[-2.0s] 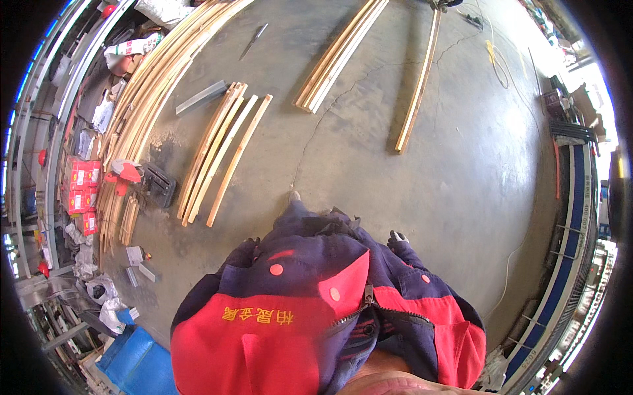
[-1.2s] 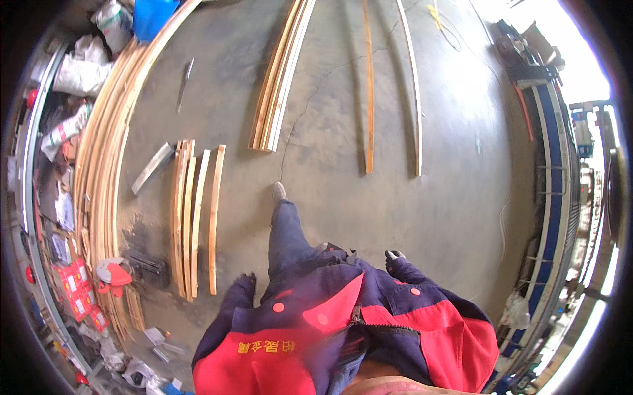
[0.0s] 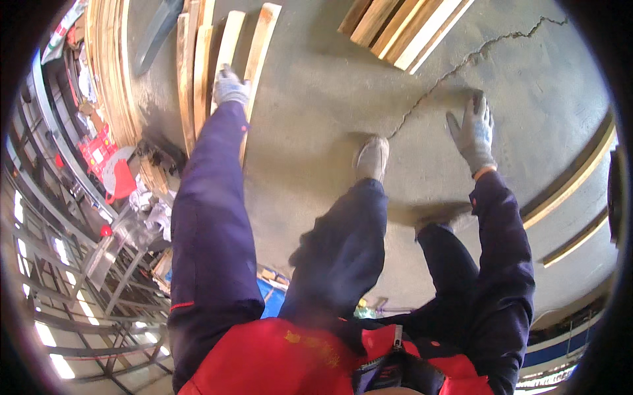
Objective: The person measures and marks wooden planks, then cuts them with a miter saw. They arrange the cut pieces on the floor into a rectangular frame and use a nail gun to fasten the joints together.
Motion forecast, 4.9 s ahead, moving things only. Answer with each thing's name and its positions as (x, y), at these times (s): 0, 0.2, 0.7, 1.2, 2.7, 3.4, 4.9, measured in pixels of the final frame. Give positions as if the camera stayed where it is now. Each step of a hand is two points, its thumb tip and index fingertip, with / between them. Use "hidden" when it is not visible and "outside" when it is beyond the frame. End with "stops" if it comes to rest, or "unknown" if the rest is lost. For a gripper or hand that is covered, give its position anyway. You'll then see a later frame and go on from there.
short wooden plank: (253, 74) (253, 74) (253, 74) (253, 74) (262, 83) (418, 86) (478, 204)
short wooden plank: (224, 67) (215, 61) (292, 44) (389, 120) hidden hidden hidden
left hand: (245, 82)/(223, 66) (229, 55)/(209, 47) (306, 68)/(286, 57) (372, 165)/(365, 143) (267, 105)/(248, 95) (456, 114)/(479, 89) (429, 172)/(454, 162)
right hand: (451, 114)/(471, 93) (453, 128)/(470, 105) (462, 107)/(479, 68) (454, 153)/(459, 134) unknown

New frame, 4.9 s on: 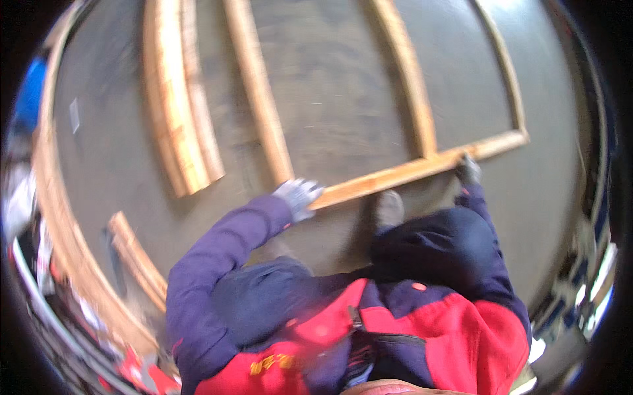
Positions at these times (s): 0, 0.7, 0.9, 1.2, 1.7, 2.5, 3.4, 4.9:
short wooden plank: (405, 174) (423, 171) (423, 171) (423, 171) (421, 164) (411, 157) (358, 154) (416, 166)
long wooden plank: (504, 59) (504, 59) (504, 59) (504, 59) (504, 59) (478, 42) (576, 213) (576, 213)
left hand: (308, 210)/(318, 181) (250, 133)/(236, 97) (246, 161)/(236, 119) (239, 161)/(232, 119) (233, 153)/(221, 119) (289, 211)/(294, 183) (260, 296)/(260, 277) (327, 255)/(327, 229)
right hand: (465, 150)/(460, 153) (455, 178)/(457, 190) (464, 223)/(463, 232) (482, 244)/(492, 245) (452, 151)/(455, 170) (474, 132)/(487, 132) (358, 167)/(357, 165) (422, 155)/(422, 151)

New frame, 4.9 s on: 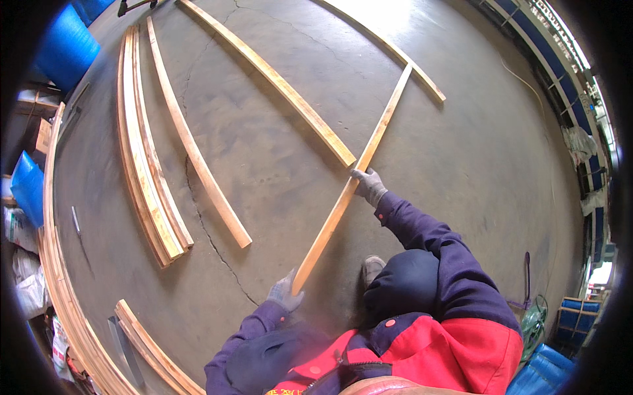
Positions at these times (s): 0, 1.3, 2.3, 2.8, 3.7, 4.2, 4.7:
short wooden plank: (354, 182) (389, 167) (377, 169) (383, 164) (383, 167) (386, 161) (372, 174)
long wooden plank: (186, 136) (186, 136) (186, 136) (186, 136) (186, 136) (186, 136) (197, 163)
long wooden plank: (272, 77) (272, 77) (272, 77) (272, 76) (315, 61) (328, 83) (328, 83)
left hand: (303, 291)/(295, 267) (311, 255)/(308, 233) (305, 248)/(296, 234) (308, 248)/(298, 234) (305, 250)/(297, 236) (301, 252)/(295, 237) (262, 226)/(236, 215)
right hand: (351, 169)/(355, 168) (385, 159)/(386, 164) (377, 159)/(392, 160) (337, 159)/(348, 146) (369, 122)/(381, 122) (397, 142)/(417, 146) (394, 138)/(401, 144)

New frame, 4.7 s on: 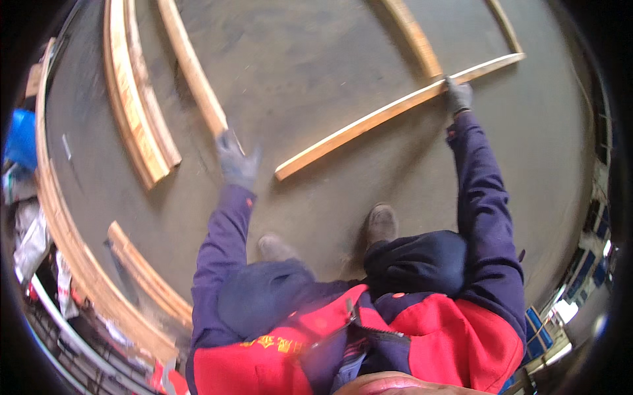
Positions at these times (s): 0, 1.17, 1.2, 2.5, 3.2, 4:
short wooden plank: (405, 104) (407, 86) (408, 85) (404, 84) (404, 86) (389, 73)
long wooden plank: (191, 64) (203, 26) (202, 26) (199, 25) (204, 35) (197, 23)
left hand: (261, 146)/(230, 129) (273, 171)/(271, 138) (271, 169)/(271, 139) (270, 174)/(271, 149) (273, 172)/(274, 146) (269, 161)/(256, 131)
right hand: (443, 74)/(448, 83) (433, 68)/(447, 77) (433, 67)/(447, 77) (431, 66)/(444, 77) (433, 66)/(443, 74) (410, 63)/(407, 72)

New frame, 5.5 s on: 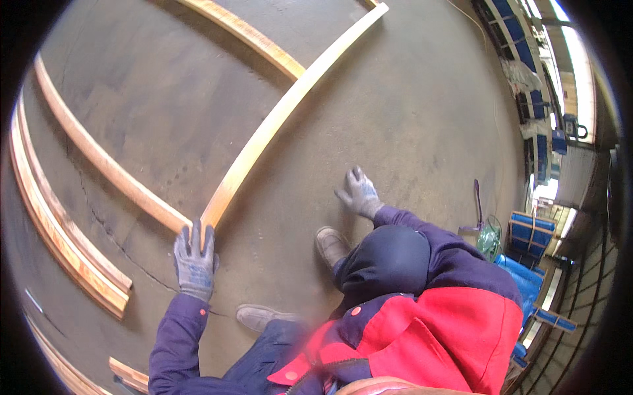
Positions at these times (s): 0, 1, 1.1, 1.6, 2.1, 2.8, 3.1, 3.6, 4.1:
short wooden plank: (289, 101) (309, 78) stops
long wooden plank: (94, 153) (63, 108) stops
translucent air hose: hidden (429, 308) (429, 308) (429, 308) (429, 308) (429, 308) (429, 308) (431, 319) (433, 320)
left hand: (211, 258)/(203, 229) outside/(203, 390) outside outside (393, 382)/(380, 376) (461, 330)/(458, 325) (460, 332)/(459, 323) (456, 317)/(450, 315) (456, 320)/(451, 318)
right hand: (334, 190)/(346, 168) (413, 366)/(413, 359) outside outside (402, 389)/(399, 391) (444, 339)/(441, 342) (447, 306)/(448, 304) (454, 320)/(451, 320) (454, 318)/(455, 320)

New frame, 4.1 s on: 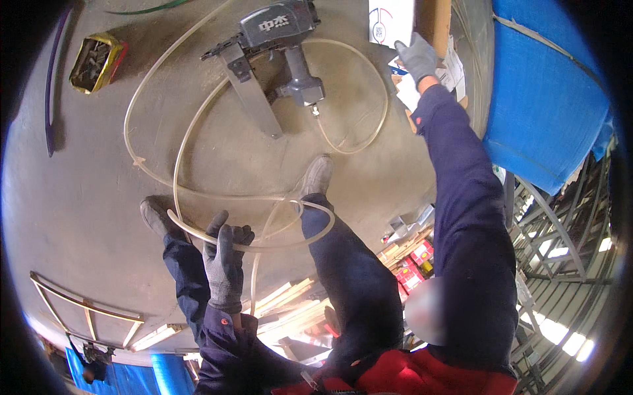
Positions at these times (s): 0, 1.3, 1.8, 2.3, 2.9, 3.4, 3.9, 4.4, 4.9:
gray pneumatic nail gun: (277, 44) (277, 44) (282, 43) (316, 62) outside (218, 334) (160, 343) (42, 287) (22, 259)
translucent air hose: (237, 197) (225, 156) stops
cardboard nail box with white flap: (408, 24) (388, 3) (388, 3) (388, 3) (388, 3) (388, 3) (388, 3) (388, 3) hidden
gray strip of nails: hidden (420, 50) (210, 240) (205, 218) (140, 340) (227, 363) (155, 357) (57, 326) (34, 270)
left hand: (222, 229)/(224, 214) (234, 222)/(233, 211) (212, 230)/(216, 220) (214, 223)/(213, 210) (138, 343)/(133, 332) (232, 366)/(230, 362) (157, 359)/(157, 356) (56, 328)/(57, 324) (35, 274)/(35, 268)
right hand: (395, 38)/(409, 35) (426, 57)/(419, 50) (286, 54)/(307, 51) (318, 89)/(327, 75) outside (238, 354)/(245, 341) (188, 363)/(194, 351) (54, 311)/(53, 304) (28, 276)/(26, 266)

